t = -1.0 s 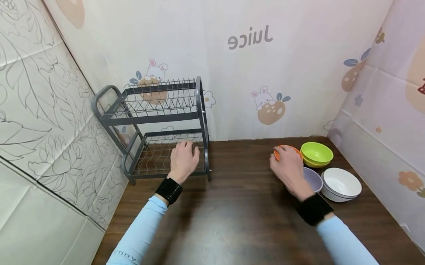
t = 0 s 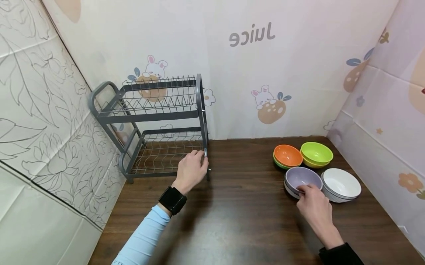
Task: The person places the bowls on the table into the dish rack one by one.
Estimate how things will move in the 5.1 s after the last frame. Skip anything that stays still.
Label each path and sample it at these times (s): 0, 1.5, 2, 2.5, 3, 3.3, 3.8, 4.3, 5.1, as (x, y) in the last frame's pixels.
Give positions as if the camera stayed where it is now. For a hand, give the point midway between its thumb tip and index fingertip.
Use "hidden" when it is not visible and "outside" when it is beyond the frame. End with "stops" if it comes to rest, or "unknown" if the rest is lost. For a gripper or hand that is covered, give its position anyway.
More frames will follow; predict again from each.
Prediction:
small purple bowl: (303, 180) (282, 164) (261, 159) (246, 160) (240, 160) (239, 160) (228, 155) (219, 152) (186, 151)
left hand: (211, 157) (218, 159) (227, 160) (238, 162) (239, 167) (239, 165) (229, 161) (221, 159) (189, 159)
right hand: (308, 194) (287, 176) (268, 172) (253, 175) (247, 175) (244, 174) (235, 171) (232, 167) (217, 162)

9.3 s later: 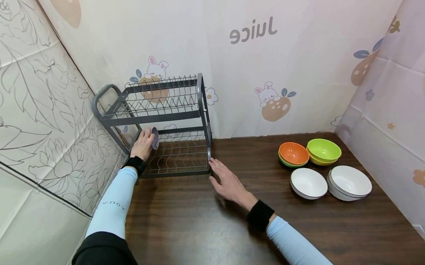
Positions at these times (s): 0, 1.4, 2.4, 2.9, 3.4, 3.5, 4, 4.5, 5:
left hand: (155, 141) (155, 141) (165, 142) (184, 155) (208, 172) (209, 174) (213, 179) stops
right hand: (216, 170) (216, 170) (216, 170) (221, 174) (276, 183) (287, 185) (313, 197) (313, 197) (315, 192)

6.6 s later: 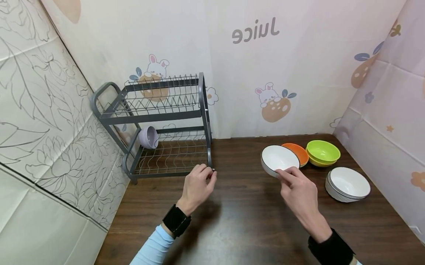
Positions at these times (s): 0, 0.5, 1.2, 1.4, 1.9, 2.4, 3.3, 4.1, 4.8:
white bowl with dark rim: (280, 160) (270, 156) (250, 156) (246, 156) (240, 157) (232, 157) (204, 152) (179, 145) (165, 139)
left hand: (220, 177) (221, 172) (242, 162) (240, 162) (238, 162) (233, 164) (210, 161) (186, 153) (172, 143)
right hand: (286, 175) (277, 171) (258, 174) (254, 174) (248, 174) (241, 175) (228, 164) (217, 167) (218, 167)

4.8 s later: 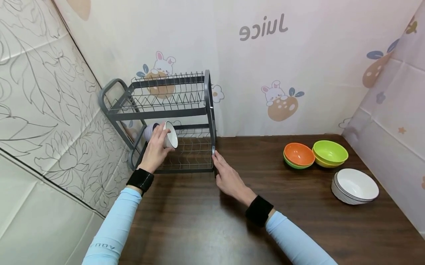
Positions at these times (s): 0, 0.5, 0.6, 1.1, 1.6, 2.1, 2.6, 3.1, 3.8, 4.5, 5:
left hand: (177, 141) (173, 137) (172, 136) (173, 135) (176, 136) (177, 136) (176, 137) (178, 135) (205, 172) (214, 177) (219, 180)
right hand: (223, 166) (222, 165) (222, 165) (222, 165) (222, 165) (222, 164) (222, 165) (222, 166) (222, 167) (261, 178) (322, 182)

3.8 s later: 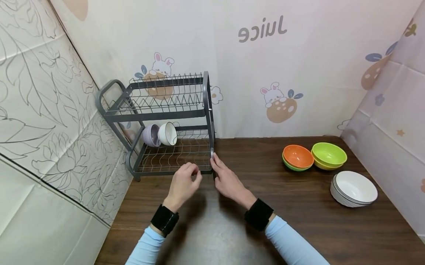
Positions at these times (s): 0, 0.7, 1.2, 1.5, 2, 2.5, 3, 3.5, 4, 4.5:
white bowl with dark rim: (355, 188) (355, 188) (355, 188) (356, 186) (356, 186) (356, 186) (358, 184) (339, 174) (323, 167) (307, 162)
left hand: (204, 174) (213, 180) (217, 182) (222, 180) (226, 179) (230, 180) stops
right hand: (220, 168) (260, 180) (321, 184) (348, 193) (351, 196) (352, 195) (358, 193) (343, 184) (328, 178) (313, 175)

